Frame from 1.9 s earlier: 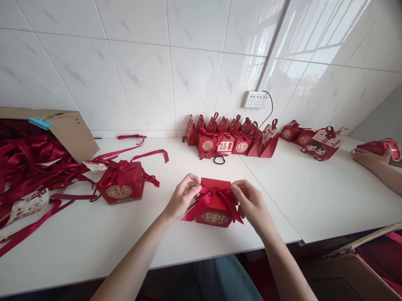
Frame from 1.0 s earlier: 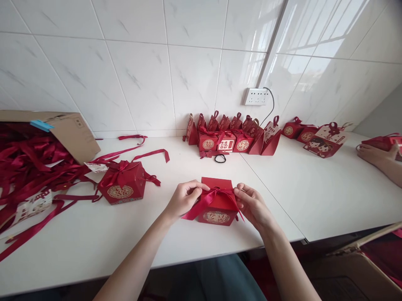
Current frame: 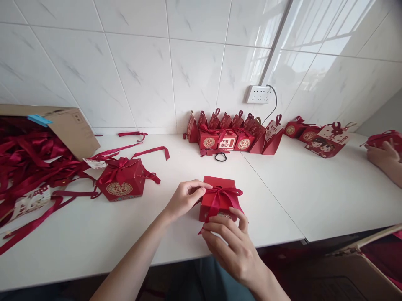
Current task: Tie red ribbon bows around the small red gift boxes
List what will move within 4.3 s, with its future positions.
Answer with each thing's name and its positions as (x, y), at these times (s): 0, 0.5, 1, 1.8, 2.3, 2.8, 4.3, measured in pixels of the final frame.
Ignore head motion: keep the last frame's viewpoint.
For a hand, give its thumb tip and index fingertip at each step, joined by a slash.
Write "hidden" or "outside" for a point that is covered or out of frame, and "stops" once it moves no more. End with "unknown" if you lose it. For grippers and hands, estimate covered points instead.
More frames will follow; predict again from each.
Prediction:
red gift box with gold emblem: (219, 201) (219, 204) (219, 203) (220, 204) (219, 203) (227, 203) (317, 222)
red satin ribbon: (219, 191) (219, 191) (218, 192) (220, 191) (219, 190) (225, 199) (319, 219)
left hand: (205, 188)/(213, 189) (208, 190)/(213, 191) (212, 194)/(213, 190) (208, 186)/(209, 186) (201, 177)/(198, 188) (211, 195)/(206, 202) (267, 215)/(256, 231)
right hand: (211, 237)/(202, 239) (239, 206)/(245, 230) (234, 220)/(234, 239) (238, 185)/(243, 199) (237, 212)/(241, 177) (228, 223)/(249, 184) (315, 241)/(391, 216)

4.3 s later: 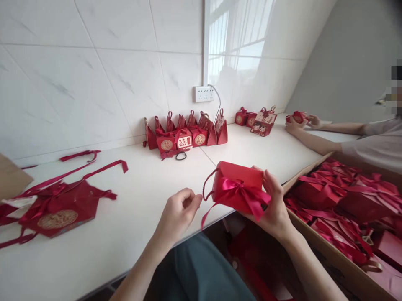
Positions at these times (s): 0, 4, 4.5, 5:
red gift box with gold emblem: (239, 190) outside outside (310, 204)
red satin ribbon: (239, 187) outside outside (316, 191)
right hand: (240, 204)/(267, 171) outside outside (318, 213)/(338, 197)

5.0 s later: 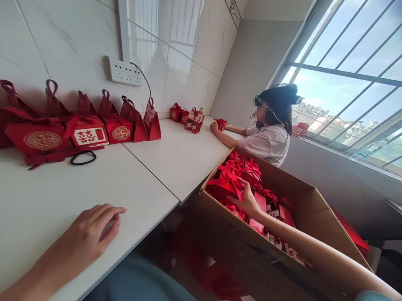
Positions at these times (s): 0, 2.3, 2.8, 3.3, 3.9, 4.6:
red gift box with gold emblem: hidden hidden hidden hidden outside (81, 265)
left hand: (116, 223)/(124, 216) (130, 227)/(138, 212) (129, 230)/(132, 217) unknown

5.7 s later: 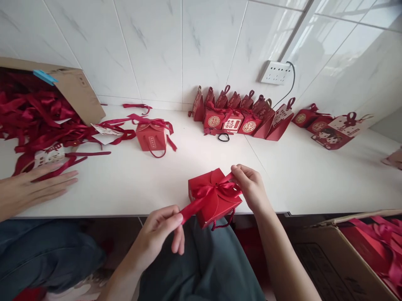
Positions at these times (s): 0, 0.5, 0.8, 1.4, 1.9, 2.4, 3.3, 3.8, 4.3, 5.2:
red gift box with gold emblem: (215, 198) (212, 192) (211, 192) (208, 193) (198, 193) (198, 196) (199, 198) (189, 193) stops
red satin ribbon: (212, 189) (214, 180) (213, 180) (209, 176) (199, 183) (195, 180) (200, 183) (195, 174) (190, 173) (188, 162)
left hand: (186, 213)/(178, 237) (86, 198)/(80, 197) (98, 185)/(82, 197) (203, 181)/(198, 180) (194, 182)/(196, 185) (188, 178)/(190, 184) (189, 178)/(190, 180) (140, 149)/(139, 153) (107, 142)/(110, 150) (139, 97)/(158, 99)
right hand: (230, 165)/(234, 181) (288, 157)/(290, 173) (287, 159)/(291, 175) (218, 171)/(213, 175) (206, 181)/(204, 185) (201, 180)/(199, 184) (212, 192)/(219, 194) (254, 162)/(250, 176) (274, 135)/(262, 139) (210, 118)/(222, 139)

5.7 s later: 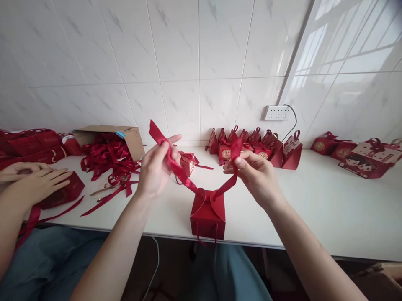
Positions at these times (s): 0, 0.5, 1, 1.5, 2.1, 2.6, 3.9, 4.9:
red satin ribbon: (208, 193) (210, 201) (211, 201) (208, 202) (210, 201) (208, 200) (204, 180) (211, 149)
left hand: (169, 142)/(179, 140) (177, 187)/(175, 180) (198, 198)/(195, 204) (198, 197)/(184, 204) (194, 199)/(186, 207) (168, 197)/(168, 198) (196, 157)/(200, 142) (215, 153)/(212, 164)
right hand: (236, 158)/(235, 165) (254, 179)/(246, 197) (221, 205)/(227, 210) (222, 206)/(228, 210) (226, 202)/(235, 212) (250, 211)/(261, 223) (222, 166)/(220, 162) (219, 147)/(221, 144)

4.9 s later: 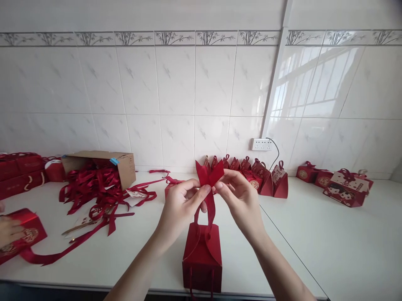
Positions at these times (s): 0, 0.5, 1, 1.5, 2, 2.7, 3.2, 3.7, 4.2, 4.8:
red gift box with gold emblem: (203, 258) (203, 258) (203, 258) (203, 258) (203, 258) (203, 258) (208, 256) (208, 260) (212, 264) (213, 267)
red satin ribbon: (208, 183) (202, 201) (209, 204) (211, 203) (209, 217) (206, 237) (210, 243) (209, 248) (204, 248) (206, 242)
left hand: (212, 187)/(209, 197) (204, 182)/(204, 188) (212, 202)/(216, 201) (208, 196)/(210, 198) (167, 206)/(164, 211) (182, 231)/(179, 238) (193, 248)/(181, 262) (191, 251)/(181, 263) (192, 255)/(185, 265) (197, 242)/(197, 249)
right hand: (215, 182)/(217, 178) (222, 216)/(212, 210) (214, 208)/(213, 202) (222, 197)/(215, 190) (264, 206)/(270, 192) (242, 240)/(241, 247) (229, 242)/(238, 254) (230, 248)/(238, 258) (209, 241)/(207, 248) (211, 239)/(208, 232)

